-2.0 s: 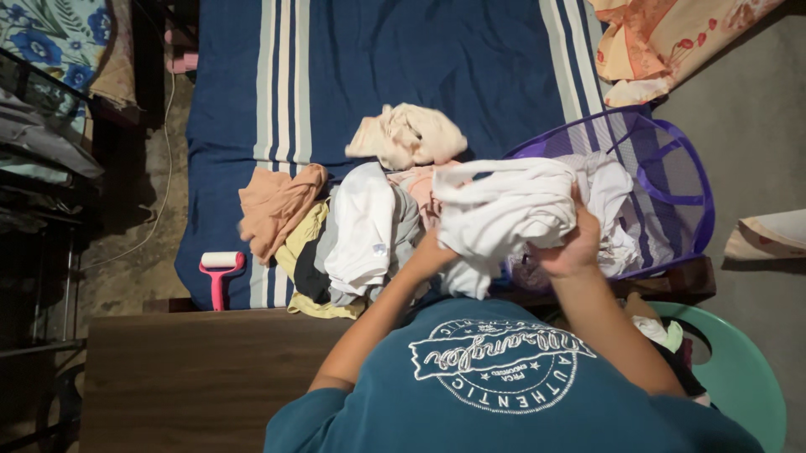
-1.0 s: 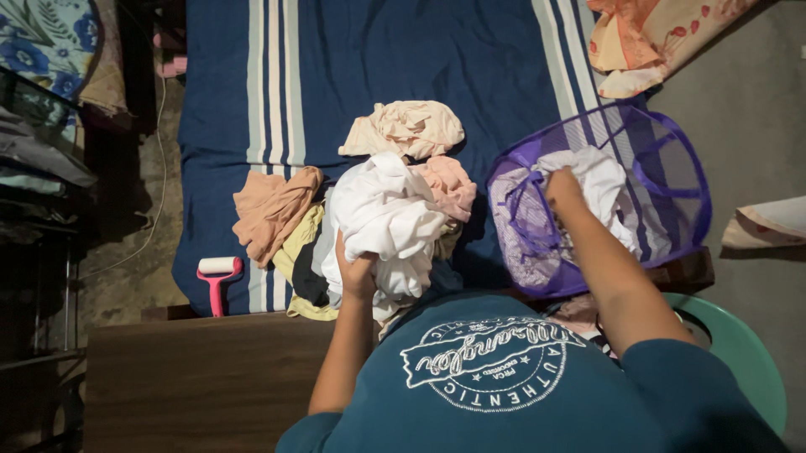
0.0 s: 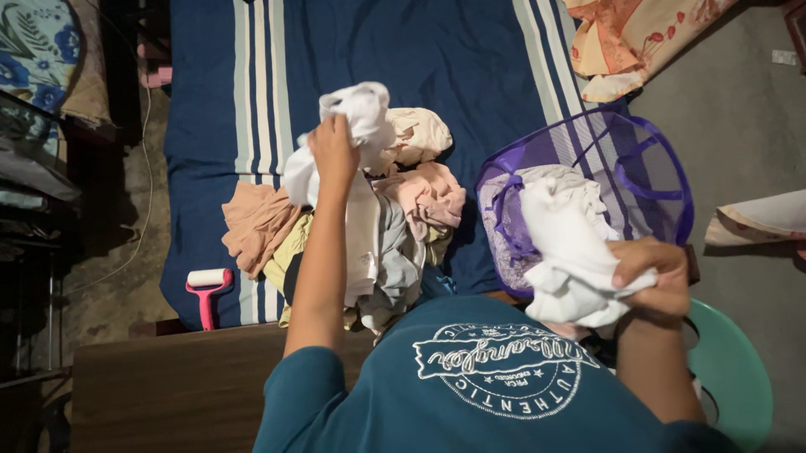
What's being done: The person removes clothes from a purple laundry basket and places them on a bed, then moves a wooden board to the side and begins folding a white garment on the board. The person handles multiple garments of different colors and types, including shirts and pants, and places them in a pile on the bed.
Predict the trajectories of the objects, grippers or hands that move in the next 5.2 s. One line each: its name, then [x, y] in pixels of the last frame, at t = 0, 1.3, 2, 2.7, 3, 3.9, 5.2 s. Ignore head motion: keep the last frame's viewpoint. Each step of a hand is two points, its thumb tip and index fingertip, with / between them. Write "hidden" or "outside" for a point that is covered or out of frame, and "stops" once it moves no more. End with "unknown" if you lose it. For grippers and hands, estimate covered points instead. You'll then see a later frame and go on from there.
white tank top: [343, 132] [359, 151] stops
white garment: [573, 258] [434, 212] [382, 236] [329, 197] [345, 110] [428, 145] [428, 145]
floral print garment: hidden hidden hidden [573, 217] [596, 231] [492, 248] [379, 236]
cream-white shirt: [554, 189] [554, 189] [554, 189] [554, 189] [554, 189] [554, 189] [569, 196]
left hand: [353, 143]/[346, 122] [376, 208]/[374, 172] [321, 242]/[344, 213] [267, 198]/[269, 164] [324, 121]/[295, 97] [488, 269]/[503, 235] [338, 222]/[352, 199]
right hand: [628, 295]/[623, 285] [514, 231]/[509, 193] [513, 211]/[505, 206] [584, 215]/[579, 195] [638, 230]/[638, 217] [525, 223]/[494, 204] [496, 213]/[492, 205]

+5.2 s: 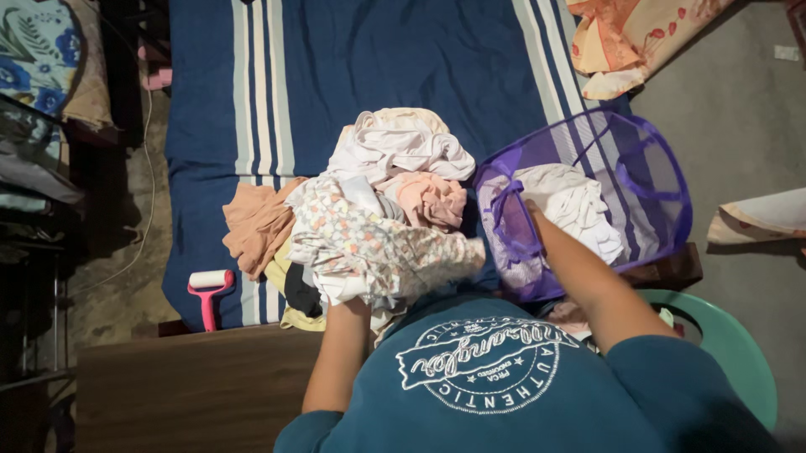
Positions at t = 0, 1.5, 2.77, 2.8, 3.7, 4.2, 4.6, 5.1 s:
floral print garment: [375, 245] [396, 196] [376, 134] stops
cream-white shirt: [567, 201] [628, 251] [434, 248] [420, 248] [395, 203] [414, 201] [432, 189] [432, 189]
off-white garment: hidden hidden hidden hidden [562, 217] [562, 217] [566, 194] [569, 158]
left hand: [336, 229]/[350, 206] [381, 186]/[354, 172] [360, 216]/[361, 190] [353, 213]/[354, 187] [370, 168]/[366, 143] [376, 201]/[372, 170] [428, 248]/[434, 208] [501, 205]/[496, 154]
right hand: [495, 217]/[491, 208] [708, 244]/[696, 204] [567, 193]/[541, 180] [551, 195]/[530, 183] [522, 194]/[521, 187] [485, 210]/[482, 202] [524, 199]/[522, 189] [575, 180]/[590, 163]

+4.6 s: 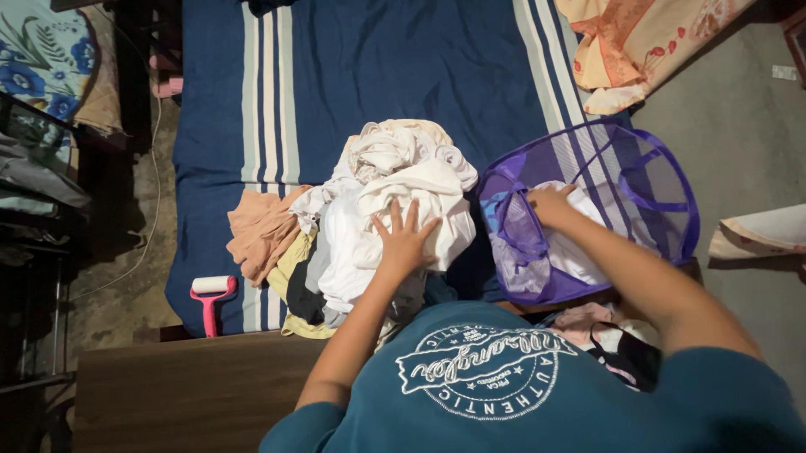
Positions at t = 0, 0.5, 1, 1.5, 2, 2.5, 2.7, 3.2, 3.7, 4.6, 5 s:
off-white garment: [569, 214] [575, 183] [550, 191] [457, 176] [318, 185] [390, 186] [389, 181] [390, 194] [390, 194] hidden hidden
bright white shirt: hidden [583, 244] [583, 244] [583, 244] [583, 244] [583, 244] [561, 226] [581, 185] [535, 225] [417, 156] [407, 160]
left hand: [431, 261]/[437, 222] [505, 222]/[500, 171] [509, 201]/[515, 173] [367, 151]/[386, 131] [287, 177]/[300, 155] [386, 185]/[361, 160] [423, 207]/[413, 168] [435, 218]/[428, 181] [491, 241]/[480, 180] [403, 199]/[389, 163] [397, 207]/[382, 178]
right hand: [527, 215]/[525, 205] [579, 200]/[594, 183] [534, 224]/[561, 174] [577, 218]/[566, 188] [527, 216]/[526, 202] [535, 243]/[534, 236] [553, 229]/[550, 223] [621, 206]/[614, 180] [563, 200]/[548, 171] [509, 219]/[505, 214] [504, 225]/[503, 218]

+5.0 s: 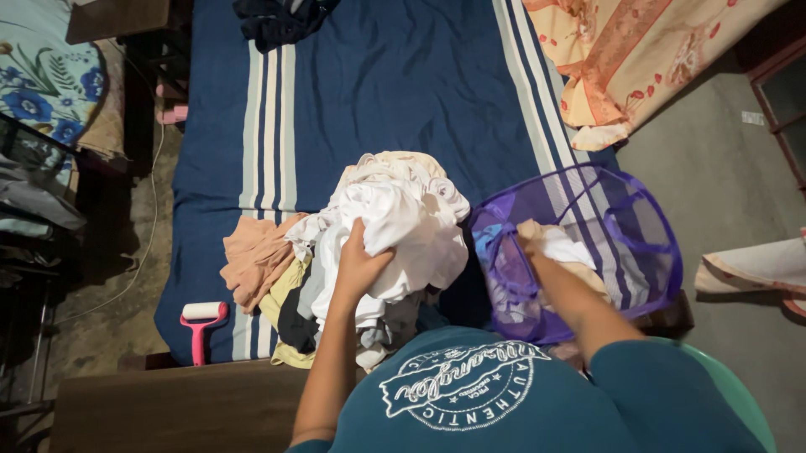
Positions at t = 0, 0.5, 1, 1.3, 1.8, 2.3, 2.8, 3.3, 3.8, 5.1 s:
bright white shirt: [403, 233] [445, 267] [470, 289] [466, 305] [434, 288] [468, 310] [489, 332] stops
light grey garment: [567, 247] [544, 251] [566, 288] [560, 292] [630, 245] [608, 248] [536, 247] [441, 262] [401, 276] [421, 268]
left hand: [394, 250]/[380, 220] [421, 260]/[410, 231] [432, 271]/[422, 240] [432, 278]/[423, 247] [441, 277]/[423, 235] [476, 292]/[482, 260] [447, 266]/[451, 246] [375, 230]/[386, 213] [419, 232]/[393, 203] [493, 285]/[474, 219]
right hand: [502, 260]/[501, 253] [577, 243]/[575, 238] [567, 299]/[587, 278] [570, 313]/[569, 301] [669, 271]/[680, 243] [635, 252]/[639, 222] [574, 219]/[571, 190] [547, 230]/[541, 209] [559, 234]/[557, 226] [626, 258]/[628, 257]

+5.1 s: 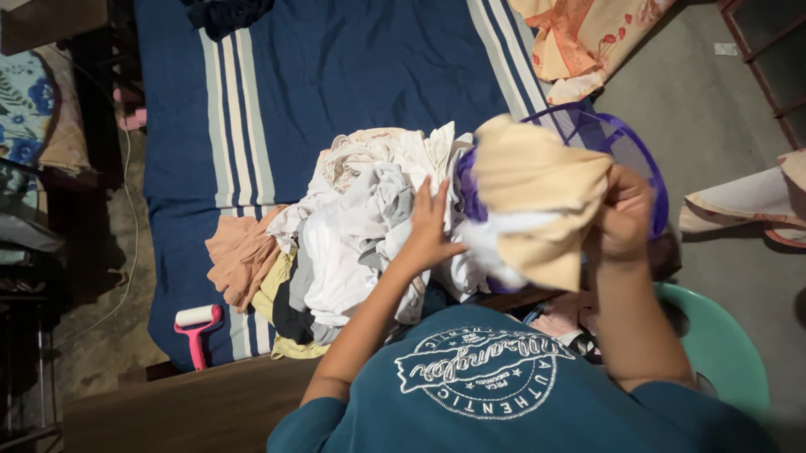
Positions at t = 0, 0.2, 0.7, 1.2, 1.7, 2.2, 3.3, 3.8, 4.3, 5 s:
beige and white garment: [535, 201] [530, 235] [532, 261] [432, 223] [393, 239] [400, 229] [325, 220] stops
light blue garment: [556, 245] [556, 245] [556, 245] [556, 245] [556, 245] [556, 245] [556, 154] [495, 176] [456, 160] [351, 213]
left hand: [471, 244]/[444, 181] [479, 234]/[462, 184] [487, 238]/[489, 209] [401, 240]/[415, 206] [378, 232]/[366, 206] [393, 241]/[377, 213] [413, 232]/[387, 193] [499, 269]/[498, 218] [436, 239]/[435, 224] [353, 216]/[344, 196]
right hand: [591, 196]/[594, 195] [599, 191]/[584, 172] [590, 192]/[581, 170] [476, 222]/[470, 202] [523, 203]/[504, 193] [503, 217]/[503, 212] [612, 133]/[601, 119] [590, 136]/[574, 107] [523, 119]/[527, 84] [493, 215]/[493, 178]

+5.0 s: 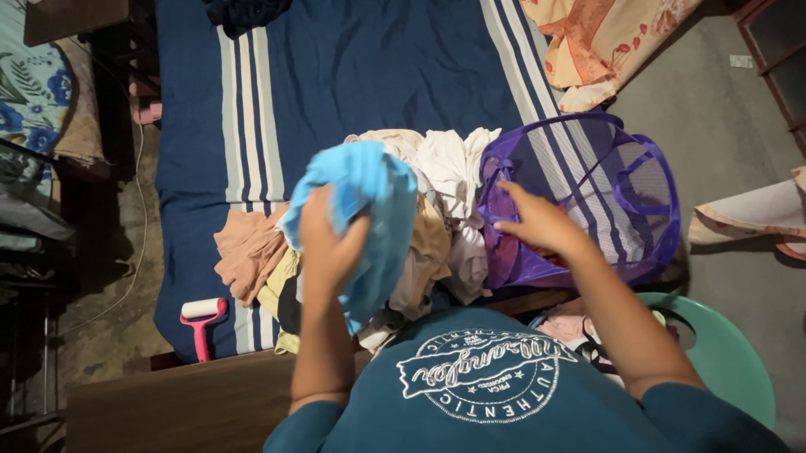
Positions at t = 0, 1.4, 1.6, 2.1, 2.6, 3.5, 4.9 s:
light blue garment: [359, 220] [372, 208] stops
rust orange garment: [506, 239] [527, 249] [530, 249] [520, 253] [473, 216] [377, 206] [441, 217]
left hand: [361, 223]/[352, 202] [459, 225]/[445, 216] [456, 229]/[438, 229] [454, 221]/[440, 212] [429, 186]/[471, 195] [307, 213]/[332, 177] [457, 260]/[455, 218]
right hand: [501, 226]/[502, 188] [505, 205]/[496, 195] [501, 239]/[493, 224] [484, 210]/[492, 209] [490, 207]/[507, 187] [429, 242]/[435, 196] [517, 252]/[532, 242]

